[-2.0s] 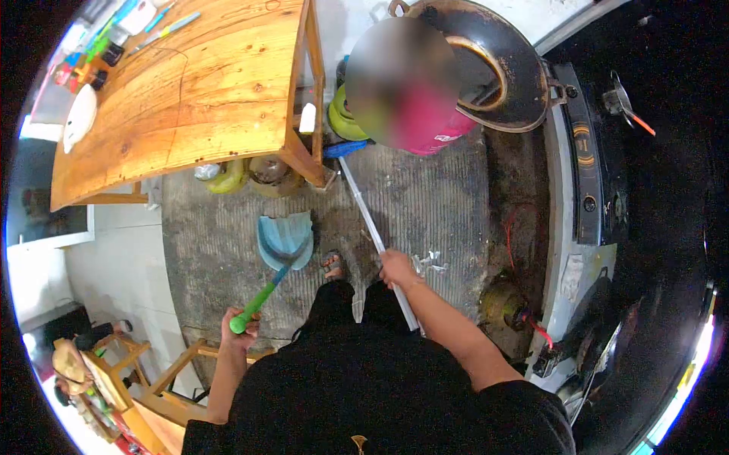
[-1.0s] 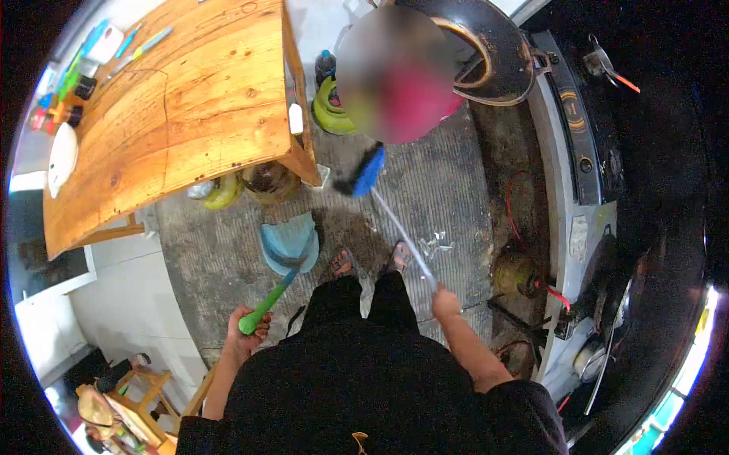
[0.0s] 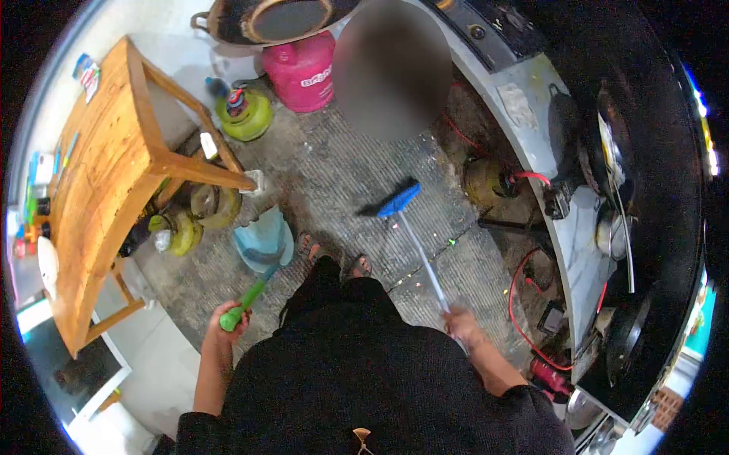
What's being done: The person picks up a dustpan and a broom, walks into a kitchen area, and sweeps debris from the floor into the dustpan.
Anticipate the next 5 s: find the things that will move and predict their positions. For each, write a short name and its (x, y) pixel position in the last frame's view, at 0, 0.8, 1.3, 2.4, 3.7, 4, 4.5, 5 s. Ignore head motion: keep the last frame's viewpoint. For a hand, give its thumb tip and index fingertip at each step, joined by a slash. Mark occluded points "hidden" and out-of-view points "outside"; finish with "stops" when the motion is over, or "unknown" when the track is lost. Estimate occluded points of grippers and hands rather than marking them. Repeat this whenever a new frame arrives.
blue broom with white handle: (419, 250) (403, 234) (394, 117) (468, 175) (421, 135) (412, 112) (400, 71) (410, 133)
light blue dustpan with green handle: (265, 259) (269, 250) (312, 206) (390, 154) (363, 121) (361, 116) (350, 122) (355, 116)
left hand: (235, 299)/(244, 304) (228, 291)/(236, 298) (253, 243)/(260, 253) (339, 167)/(337, 176) (315, 123)/(317, 135) (312, 105)/(311, 108) (309, 133)/(301, 129) (319, 131)/(316, 126)
right hand: (440, 310)/(440, 312) (413, 285)/(413, 292) (395, 140)/(394, 147) (465, 190)/(461, 197) (415, 188)/(411, 181) (397, 151)/(394, 152) (396, 71)/(392, 80) (416, 189)/(419, 198)

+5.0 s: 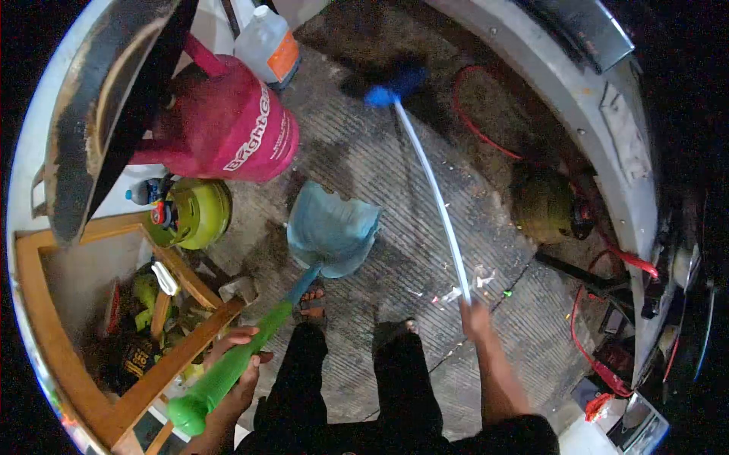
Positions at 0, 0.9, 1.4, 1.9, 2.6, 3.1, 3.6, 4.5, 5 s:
blue broom with white handle: (434, 188) (397, 130) (448, 209) (452, 341) (481, 390) (472, 425) (517, 440) outside outside
light blue dustpan with green handle: (319, 262) (279, 270) (293, 283) (304, 323) (345, 408) outside outside outside outside
left hand: (257, 357)/(249, 339) (236, 360)/(222, 346) (259, 368)/(247, 352) (249, 392)/(238, 367) (199, 440)/(194, 418) outside outside outside outside
right hand: (461, 296)/(465, 301) (447, 212)/(452, 232) (476, 380)/(476, 391) (441, 453)/outside (457, 454)/outside outside outside outside outside

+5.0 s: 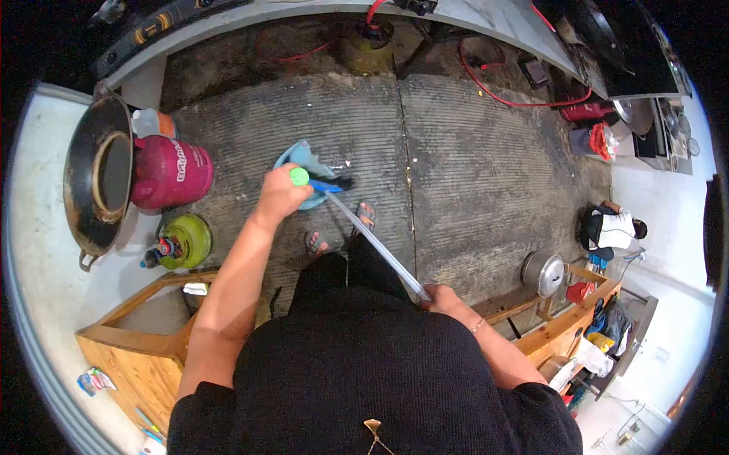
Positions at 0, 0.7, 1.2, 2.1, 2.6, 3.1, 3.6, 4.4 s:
blue broom with white handle: (367, 233) (399, 242) (421, 248) (454, 249) (394, 265) (438, 300) (463, 259) (497, 221)
light blue dustpan with green handle: (301, 173) (308, 201) (330, 215) (326, 211) (320, 196) (325, 194) (328, 190) (339, 186)
left hand: (310, 184)/(303, 174) (302, 214)/(295, 199) (331, 220)/(312, 207) (295, 191)/(295, 195) (294, 184)/(292, 189) (308, 173)/(304, 175) (314, 164)/(308, 165) (283, 160)/(283, 164)
right hand: (421, 299)/(425, 294) (459, 312)/(458, 302) (468, 294)/(467, 288) (483, 311)/(480, 300) (433, 330)/(431, 323) (428, 348)/(429, 349) (464, 318)/(462, 317) (512, 280)/(510, 276)

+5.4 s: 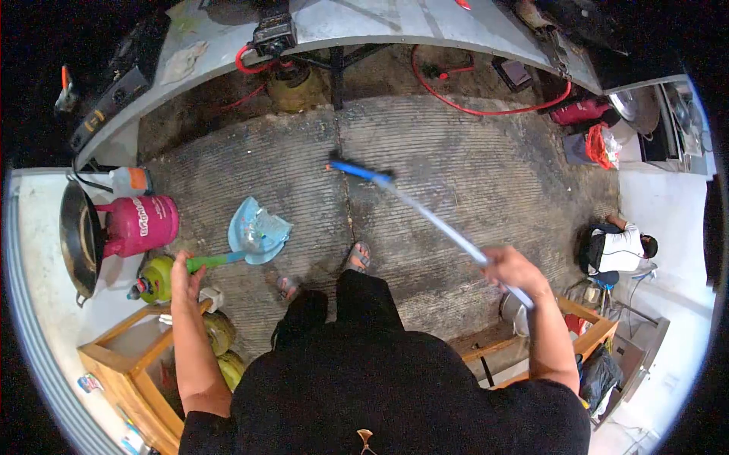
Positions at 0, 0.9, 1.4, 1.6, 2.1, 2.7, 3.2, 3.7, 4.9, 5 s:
blue broom with white handle: (431, 216) (326, 277) (308, 195) (272, 264) (205, 160) (219, 269) (255, 246) (254, 179) (262, 199) (259, 209)
light blue dustpan with green handle: (252, 239) (233, 251) (209, 264) (202, 270) (197, 276) (185, 282) (197, 280) (216, 283) (214, 352) (216, 353)
left hand: (184, 248)/(188, 250) (189, 246)/(193, 248) (180, 260)/(188, 259) (174, 267)/(183, 267) (180, 309)/(182, 309) (170, 291)/(174, 289) (164, 298)/(182, 301) (237, 393)/(245, 381) (215, 389)/(219, 387) (214, 384)/(217, 382)
right hand: (483, 272)/(478, 257) (393, 322)/(386, 308) (330, 231)/(337, 226) (332, 295)/(330, 282) (230, 181)/(238, 179) (277, 310)/(278, 300) (305, 259)/(303, 248) (326, 197)/(323, 186) (292, 210)/(301, 206) (287, 226)/(297, 220)

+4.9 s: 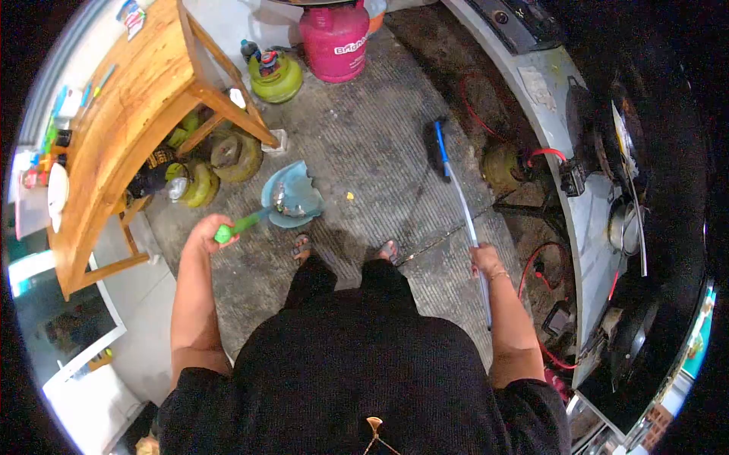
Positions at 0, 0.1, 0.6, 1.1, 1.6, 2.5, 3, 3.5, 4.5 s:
blue broom with white handle: (466, 213) (455, 211) (316, 219) (387, 267) (427, 286) (342, 261) (332, 331) (326, 346) (276, 292)
light blue dustpan with green handle: (282, 202) (275, 202) (259, 197) (258, 192) (280, 192) (262, 187) (275, 204) (312, 226) (292, 228)
left hand: (232, 219)/(233, 220) (232, 212)/(233, 213) (244, 192)/(243, 192) (222, 203)/(220, 203) (237, 185)/(236, 187) (236, 179)/(238, 177) (239, 165)/(238, 168) (275, 175)/(275, 174) (275, 169)/(280, 166)
right hand: (470, 246)/(471, 249) (453, 244)/(456, 248) (350, 300)/(356, 288) (382, 313)/(386, 310) (420, 335)/(425, 333) (317, 291)/(325, 289) (299, 357)/(305, 358) (297, 352)/(300, 353) (233, 328)/(240, 326)

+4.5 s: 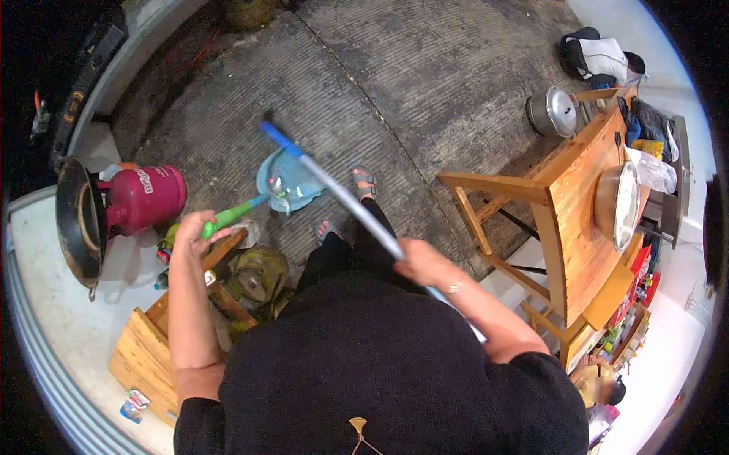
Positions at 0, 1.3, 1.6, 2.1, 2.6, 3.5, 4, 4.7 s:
blue broom with white handle: (351, 204) (407, 182) (399, 185) (328, 247) (388, 326) (315, 301) (338, 332) (358, 364)
light blue dustpan with green handle: (280, 190) (304, 236) (350, 283) (353, 341) (350, 365) (358, 355) (378, 373) (400, 379)
left hand: (214, 213)/(214, 210) (277, 321)/(274, 309) (353, 362)/(349, 352) (369, 377)/(366, 369) (356, 377)/(357, 373) (400, 386)/(400, 379) (404, 391)/(404, 386) (437, 392)/(436, 387)
right hand: (402, 263)/(402, 253) (460, 213)/(459, 206) (444, 201)/(443, 193) (358, 252)/(360, 244) (444, 317)/(442, 309) (329, 287)/(327, 279) (349, 312)/(345, 303) (367, 355)/(362, 347)

